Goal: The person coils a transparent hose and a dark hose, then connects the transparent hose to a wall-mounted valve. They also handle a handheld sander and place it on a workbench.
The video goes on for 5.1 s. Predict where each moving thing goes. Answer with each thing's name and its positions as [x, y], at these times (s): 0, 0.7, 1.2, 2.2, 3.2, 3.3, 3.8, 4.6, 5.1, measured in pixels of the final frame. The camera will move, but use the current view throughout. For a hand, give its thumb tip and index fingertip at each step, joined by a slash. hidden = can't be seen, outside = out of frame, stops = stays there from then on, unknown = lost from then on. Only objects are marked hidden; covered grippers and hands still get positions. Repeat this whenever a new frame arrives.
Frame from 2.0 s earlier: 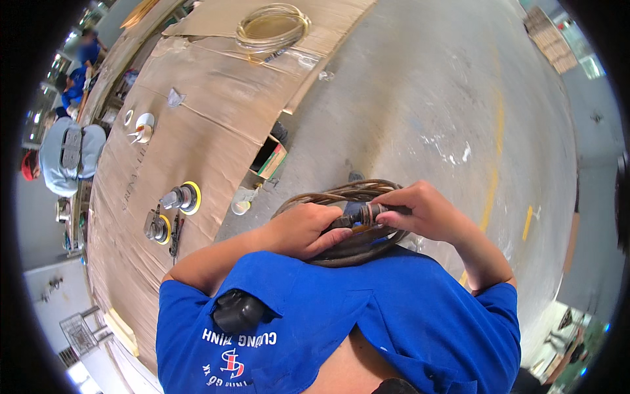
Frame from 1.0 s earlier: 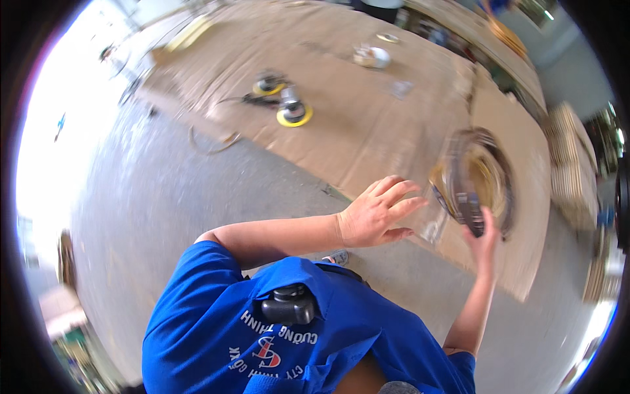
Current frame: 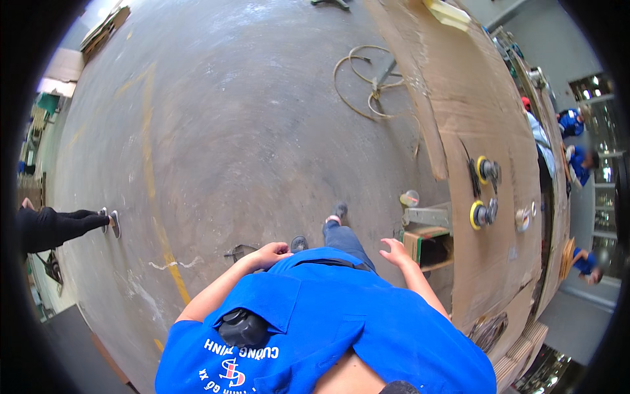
transparent yellowish hose with metal coupler: [365, 84] [365, 84] [365, 84] [358, 104] [297, 24] [294, 37] [253, 76] [231, 25] [262, 78]
left hand: [291, 250]/[287, 253] [317, 124]/[312, 125] [306, 109]/[297, 101] [298, 103]/[293, 94] [289, 17]/[300, 21] [243, 11]/[255, 11] [134, 69]/[125, 74] [131, 46]/[123, 46] [218, 86]/[222, 87]
right hand: [380, 253]/[382, 240] [367, 127]/[368, 125] [376, 128]/[382, 131] [351, 116]/[356, 115] [292, 8]/outside [291, 46]/[282, 37] [353, 65]/[356, 67] [317, 52]/[321, 56] [285, 93]/[291, 95]

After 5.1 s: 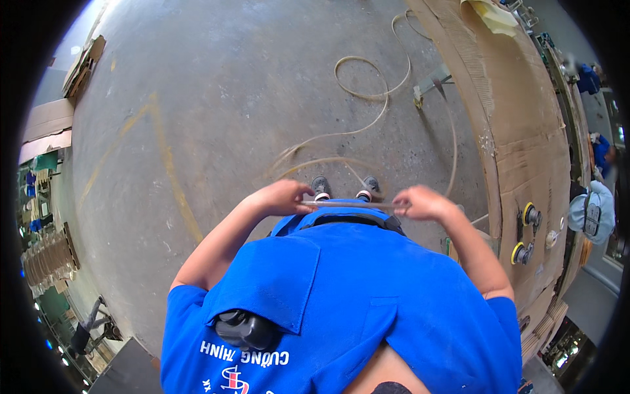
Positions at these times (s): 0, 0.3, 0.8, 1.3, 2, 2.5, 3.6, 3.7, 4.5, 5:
transparent yellowish hose with metal coupler: [345, 160] [352, 132] [344, 121] [357, 41] [410, 82] [425, 99] [432, 64] [428, 57] [493, 0] [439, 85]
left hand: [315, 207]/[312, 196] [307, 189]/[309, 186] [267, 116]/[263, 117] [136, 86]/[143, 97] [422, 106]/[424, 98] [390, 140]/[401, 174] [441, 0]/[454, 15] [448, 2]/[459, 15] [409, 129]/[406, 128] [400, 44]/[410, 47]
right hand: [395, 208]/[397, 204] [389, 214]/[395, 218] [427, 195]/[432, 196] [492, 138]/[488, 132] [434, 111]/[430, 107] [507, 106]/[493, 120] [481, 41]/[506, 17] [490, 34]/[504, 6] unknown

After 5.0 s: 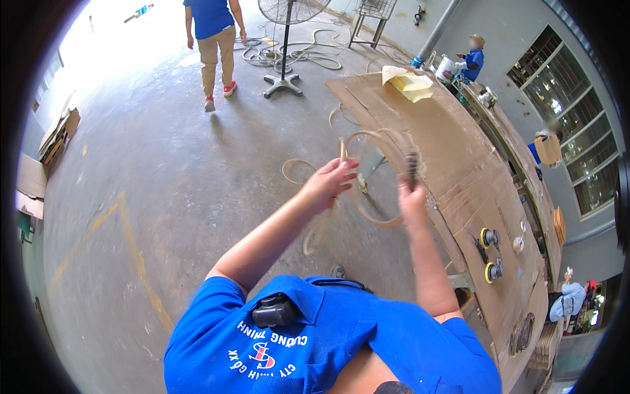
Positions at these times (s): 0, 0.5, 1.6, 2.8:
transparent yellowish hose with metal coupler: [376, 179] [361, 168] [349, 202] [405, 197]
left hand: [340, 163]/[348, 162] [354, 180]/[364, 189] [354, 160]/[364, 157] [280, 155]/[273, 147]
right hand: [402, 176]/[403, 183] [382, 180]/[387, 180] [400, 194]/[401, 168] [464, 181]/[470, 187]

